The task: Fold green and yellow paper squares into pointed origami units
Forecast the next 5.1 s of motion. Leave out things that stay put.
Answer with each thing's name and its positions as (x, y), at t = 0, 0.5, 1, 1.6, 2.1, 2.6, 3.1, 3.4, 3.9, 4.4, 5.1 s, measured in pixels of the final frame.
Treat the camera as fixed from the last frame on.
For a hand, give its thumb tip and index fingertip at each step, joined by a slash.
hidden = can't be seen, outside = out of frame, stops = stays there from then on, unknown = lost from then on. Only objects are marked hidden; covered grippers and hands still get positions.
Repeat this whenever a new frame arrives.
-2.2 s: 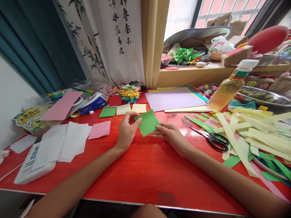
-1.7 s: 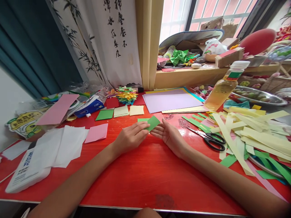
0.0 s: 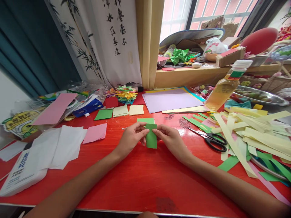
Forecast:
green paper square: (151, 136) (151, 138) (153, 142) (155, 138) (165, 134) (166, 128) (161, 119) stops
green paper square: (145, 121) (145, 121) (145, 121) (145, 121) (145, 121) (145, 121) (145, 121) (145, 121) (145, 121) (145, 128) (144, 126)
left hand: (150, 129)/(149, 126) (148, 128)/(148, 132) (151, 132)/(150, 125) (153, 135)/(152, 126) (144, 131)/(144, 121) (144, 132)/(142, 124) (144, 133)/(142, 126) (144, 133)/(139, 129) (145, 136)/(140, 121) (145, 135)/(141, 119) (143, 130)/(142, 120)
right hand: (155, 130)/(153, 134) (154, 131)/(153, 136) (154, 130)/(153, 136) (160, 124)/(161, 129) (168, 118)/(166, 119) (156, 140)/(164, 138) (159, 126)/(162, 132) (159, 126)/(159, 135) (159, 129)/(161, 137) (158, 129)/(160, 137) (159, 127)/(159, 135)

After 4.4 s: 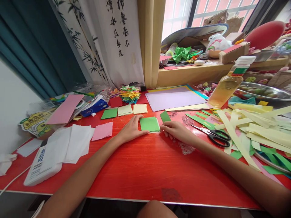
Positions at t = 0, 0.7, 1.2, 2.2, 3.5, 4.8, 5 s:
green paper square: (150, 124) (149, 123) (150, 120) (159, 127) stops
left hand: (149, 132)/(145, 117) (147, 127)/(146, 118) (143, 123)/(145, 116) (151, 125)/(151, 127) (156, 130)/(153, 122) stops
right hand: (162, 126)/(164, 134) (162, 124)/(163, 131) (163, 121)/(162, 124) (163, 121)/(155, 120) (162, 124)/(158, 120) stops

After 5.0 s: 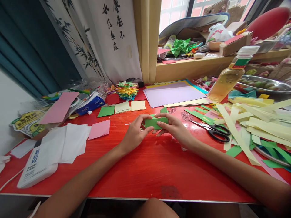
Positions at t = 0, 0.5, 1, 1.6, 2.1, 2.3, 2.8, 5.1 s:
green paper square: (156, 123) (154, 127) (152, 131) (154, 136) (154, 138) (155, 139) (150, 134) (172, 114)
left hand: (153, 127)/(152, 120) (152, 126)/(153, 123) (152, 126)/(152, 128) (153, 125)/(151, 127) (152, 125)/(151, 130) (152, 125)/(151, 130) (147, 120)/(146, 125) (144, 125)/(141, 127)
right hand: (158, 122)/(155, 117) (157, 126)/(153, 121) (154, 128)/(155, 131) (156, 124)/(156, 129) (155, 126)/(157, 132) (154, 127)/(157, 133) (152, 132)/(155, 136) unknown

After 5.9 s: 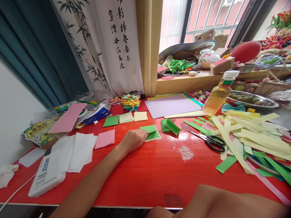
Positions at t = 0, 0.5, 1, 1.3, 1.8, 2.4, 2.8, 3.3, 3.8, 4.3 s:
green paper square: (148, 129) (150, 133) (153, 136) (153, 136) (152, 137) (151, 135) (152, 136) (153, 135) stops
left hand: (147, 135)/(146, 136) (143, 132)/(145, 130) (155, 147)/(155, 132) (155, 146)/(155, 129) (153, 144)/(155, 134) (145, 129)/(147, 127) (150, 140)/(157, 136) (153, 134)/(153, 134) (157, 137)/(155, 129) (154, 135)/(154, 129)

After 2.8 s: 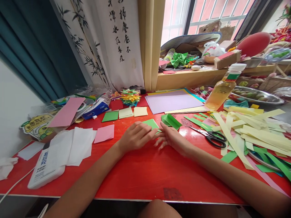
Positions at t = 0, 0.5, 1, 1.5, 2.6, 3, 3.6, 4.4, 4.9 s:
green paper square: (152, 130) (153, 130) (153, 128) (154, 128) (154, 129) (152, 136) (155, 139) (155, 147) (147, 133)
left hand: (150, 135)/(157, 131) (153, 129)/(153, 129) (156, 132)/(155, 124) (154, 130)/(154, 124) (154, 130)/(154, 125) (155, 130)/(155, 132) (153, 128)/(153, 132) (155, 132)/(153, 134) (143, 119)/(143, 122)
right hand: (160, 124)/(155, 132) (160, 127)/(154, 126) (159, 129)/(157, 130) (161, 126)/(160, 130) (160, 127)/(161, 131) (156, 133)/(156, 137) (158, 130)/(156, 133) (155, 136)/(156, 142) (154, 137)/(153, 144)

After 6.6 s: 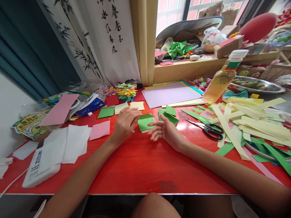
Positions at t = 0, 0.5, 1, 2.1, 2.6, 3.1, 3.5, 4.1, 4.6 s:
green paper square: (146, 124) (150, 125) (150, 125) (151, 124) (152, 124) (152, 128) (147, 137) (155, 138) (152, 143)
left hand: (140, 119)/(143, 117) (147, 124)/(148, 125) (151, 128)/(149, 119) (150, 125)/(149, 120) (149, 125)/(149, 119) (150, 126)/(151, 125) (152, 127)/(150, 130) (151, 126)/(148, 129) (153, 127)/(150, 131)
right hand: (160, 115)/(152, 126) (155, 121)/(149, 124) (155, 122)/(152, 125) (156, 121)/(155, 124) (156, 121)/(154, 124) (153, 125)/(150, 127) (151, 130)/(152, 135) (152, 126)/(158, 134) (150, 132)/(155, 139)

